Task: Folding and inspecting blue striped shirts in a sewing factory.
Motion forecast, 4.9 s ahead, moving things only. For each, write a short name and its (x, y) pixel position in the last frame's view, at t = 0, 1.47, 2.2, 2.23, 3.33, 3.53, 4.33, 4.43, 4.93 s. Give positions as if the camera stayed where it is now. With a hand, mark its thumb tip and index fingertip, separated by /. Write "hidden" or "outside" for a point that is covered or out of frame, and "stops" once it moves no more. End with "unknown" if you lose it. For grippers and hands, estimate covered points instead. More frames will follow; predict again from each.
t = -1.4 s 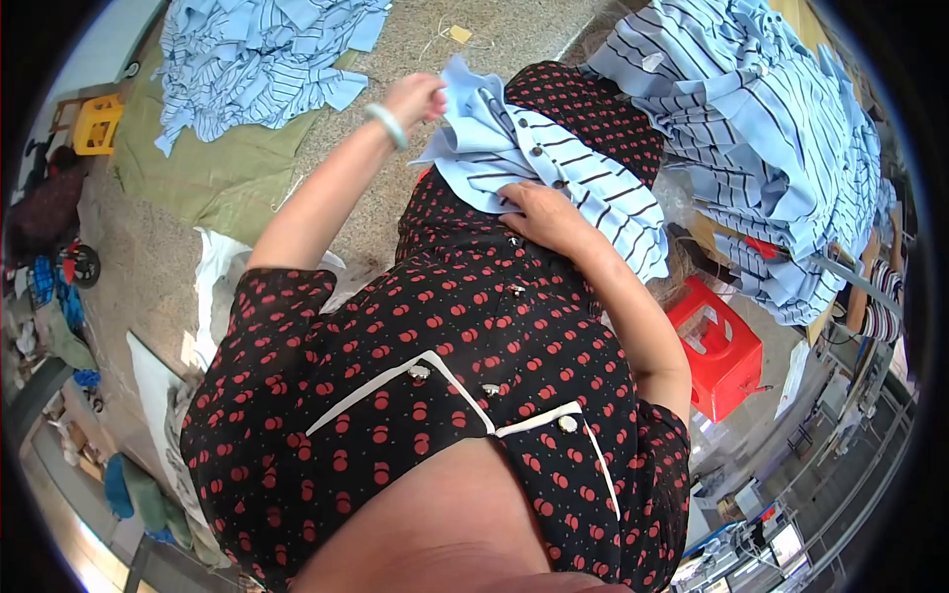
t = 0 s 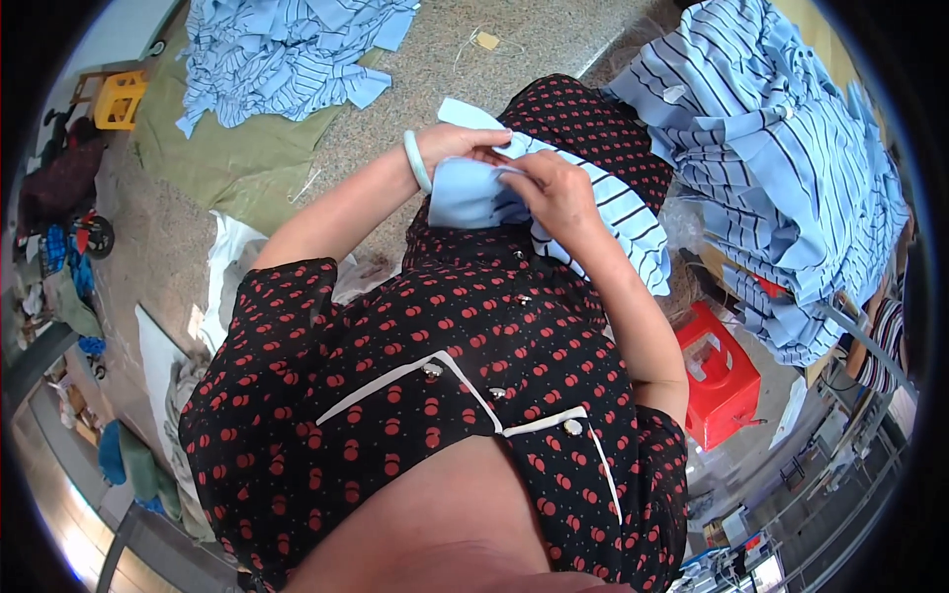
blue striped shirt with dark buttons: (571, 185) (592, 207) (593, 205) (590, 207) (582, 201) (581, 198) (589, 199) (586, 193) (582, 192)
left hand: (507, 136)/(515, 145) (515, 151)/(513, 153) (503, 167)/(493, 166) (501, 169)/(491, 169) (501, 160)/(496, 175) (501, 159)/(501, 174) (520, 158)/(507, 162) (520, 161)/(503, 164) (511, 158)/(502, 167)
right hand: (509, 178)/(512, 170) (526, 165)/(524, 157) (510, 170)/(515, 173) (508, 173)/(513, 175) (518, 178)/(512, 166) (516, 180)/(512, 164) (522, 167)/(524, 160) stops

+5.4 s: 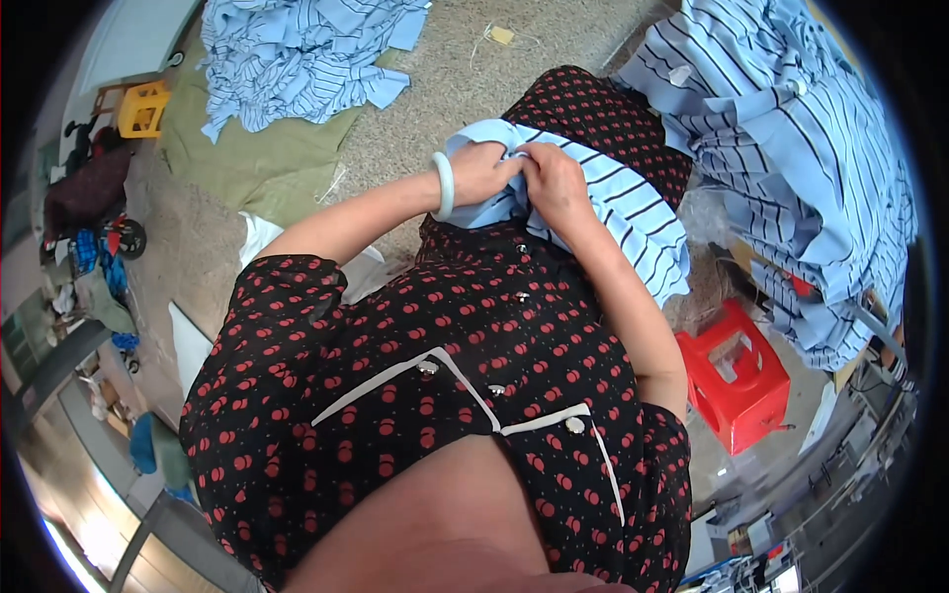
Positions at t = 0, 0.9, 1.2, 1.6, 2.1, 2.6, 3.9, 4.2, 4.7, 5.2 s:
blue striped shirt with dark buttons: (596, 185) (585, 191) (588, 191) (585, 182) (553, 179) (564, 191) (565, 180) (579, 185) (581, 181) (575, 175)
left hand: (519, 167)/(508, 170) (502, 171)/(498, 170) (502, 170)/(495, 173) (495, 165)/(497, 168) (446, 188)/(452, 182) (439, 137)/(444, 133) (439, 163)/(435, 153) (519, 211)/(518, 196) (524, 187)/(516, 184) (525, 184)/(512, 183)
right hand: (527, 161)/(524, 154) (520, 172)/(514, 165) (520, 169)/(515, 162) (508, 173)/(504, 171) (548, 223)/(541, 205) (633, 243)/(640, 232) (530, 225)/(531, 216) (528, 226)/(527, 219) (535, 205)/(531, 199) (534, 199)/(531, 193)

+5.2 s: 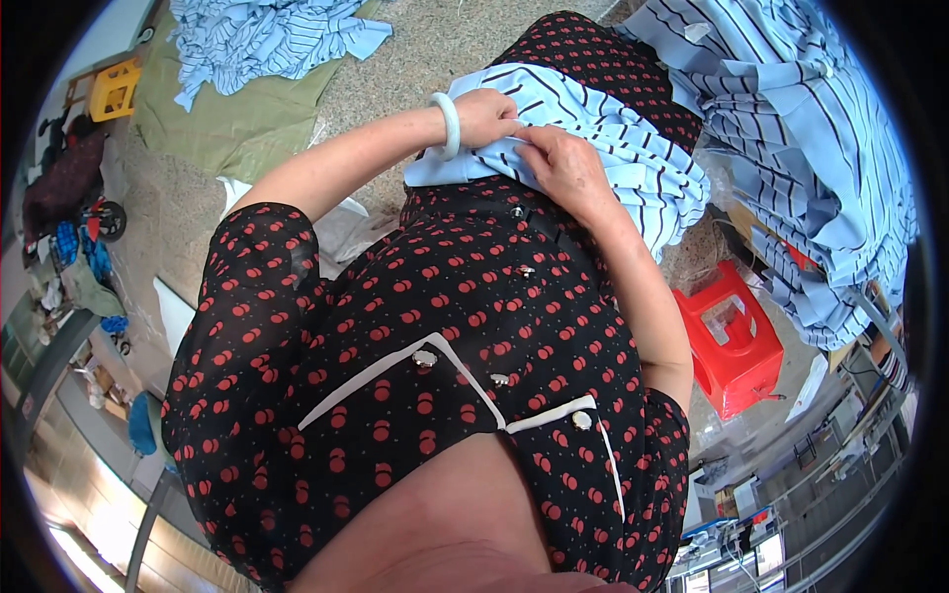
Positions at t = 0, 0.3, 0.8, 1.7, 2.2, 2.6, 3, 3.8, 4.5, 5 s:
left hand: (520, 132)/(504, 132) (521, 127)/(508, 126) (523, 129)/(510, 136) (516, 131)/(513, 129) (512, 136)/(515, 131) (527, 145)/(515, 141) (558, 155)/(548, 138) (565, 147)/(554, 144) (565, 138)/(555, 143) (560, 146)/(554, 135)
right hand: (530, 148)/(527, 142) (529, 148)/(522, 136) (534, 142)/(533, 132) (539, 142)/(537, 133) (539, 142)/(542, 138) (562, 177)/(565, 169) (566, 176)/(568, 169) (572, 160)/(572, 157) (578, 152)/(576, 139) (579, 151)/(578, 138)

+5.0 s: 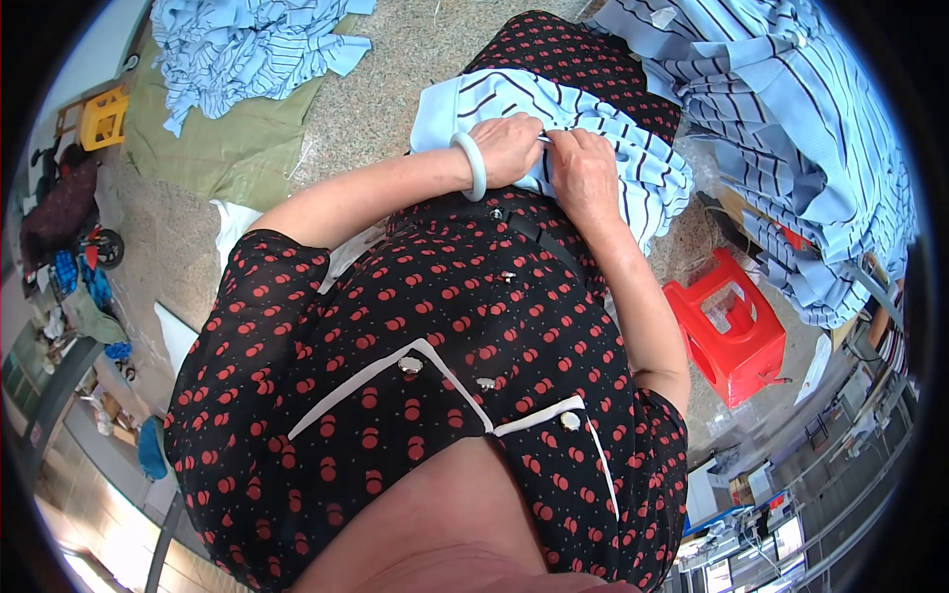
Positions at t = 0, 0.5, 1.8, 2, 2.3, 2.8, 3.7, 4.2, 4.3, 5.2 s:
blue striped shirt with dark buttons: (560, 119) (561, 119) (550, 130) (554, 131) (553, 127) (554, 129) (554, 117) (555, 120) (555, 120) (548, 165)
left hand: (536, 147)/(531, 136) (528, 143)/(530, 136) (523, 146)/(510, 136) (521, 158)/(518, 144) (524, 150)/(518, 140) (522, 158)/(517, 149) (531, 144)/(522, 133) (516, 138)/(518, 133) (516, 141)/(520, 135) (558, 157)/(563, 155)
right hand: (556, 150)/(554, 138) (551, 150)/(550, 145) (532, 173)/(536, 166) (529, 175)/(533, 168) (533, 165)/(535, 160) (539, 169)/(534, 162) (549, 146)/(546, 136) (544, 150)/(541, 144) (544, 149)/(540, 140) (580, 165)/(574, 155)

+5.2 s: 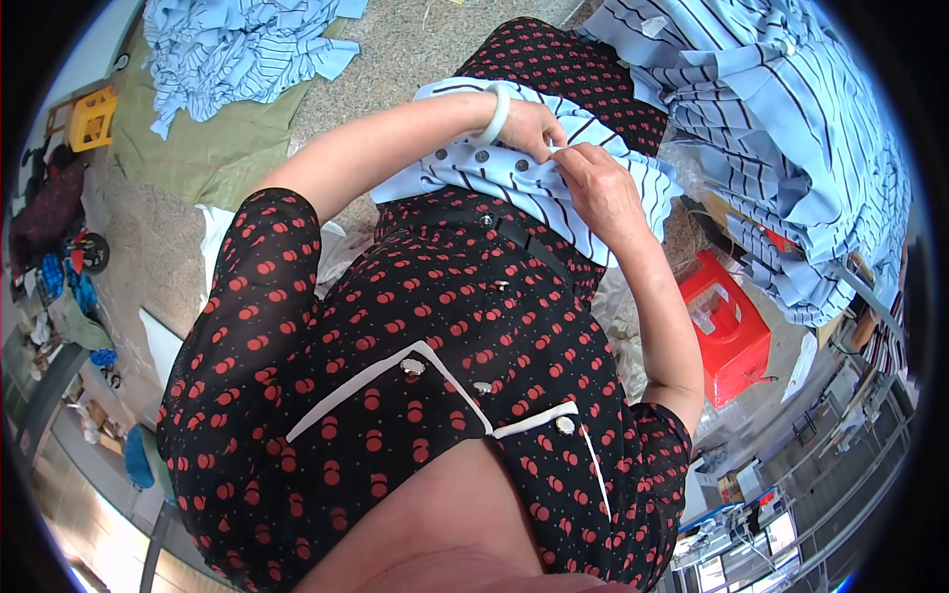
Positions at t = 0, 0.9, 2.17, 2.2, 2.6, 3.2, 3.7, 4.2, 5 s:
blue striped shirt with dark buttons: (537, 170) (550, 174) (563, 136) (566, 137) (559, 139) (543, 167) (562, 141) stops
left hand: (546, 162)/(551, 160) (556, 156)/(545, 163) (524, 163)/(517, 162) (527, 162)/(521, 161) (529, 176)/(529, 159) (542, 156)/(534, 163) (537, 152)/(531, 162) (542, 164)/(526, 171) (528, 166)/(527, 157)
right hand: (568, 170)/(563, 160) (580, 174)/(569, 165) (545, 174)/(543, 166) (546, 174)/(544, 165) (547, 174)/(543, 161) (569, 170)/(558, 156) (556, 174)/(549, 162) (554, 170)/(549, 161) (551, 178)/(548, 170)

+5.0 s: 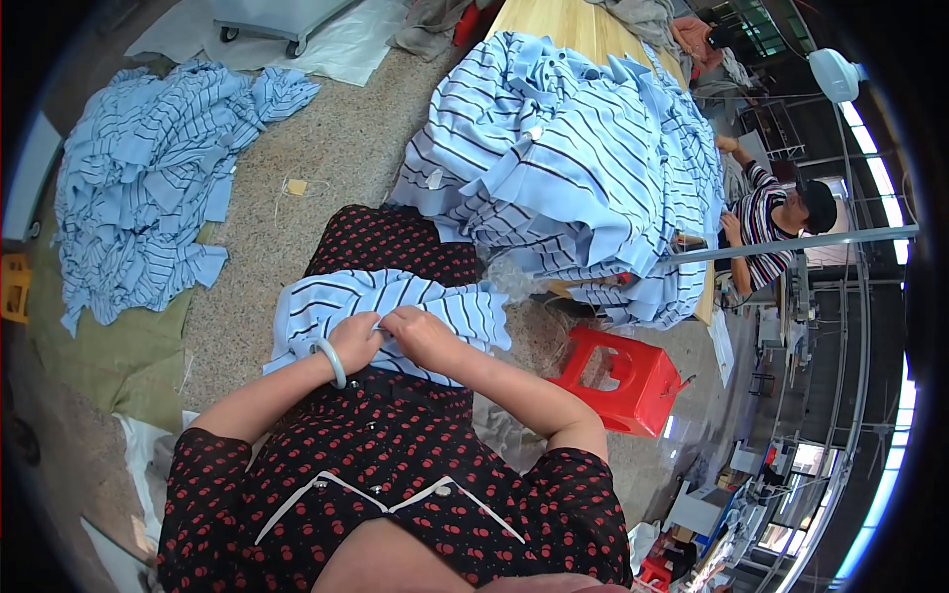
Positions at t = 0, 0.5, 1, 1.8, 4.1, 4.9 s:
blue striped shirt with dark buttons: (391, 299) (395, 302) (385, 307) (380, 329) hidden hidden
right hand: (395, 336)/(390, 331) (390, 338)/(385, 332) (388, 340)/(385, 334) (394, 321)/(389, 312) (476, 240)/(472, 230) (620, 87)/(646, 97)

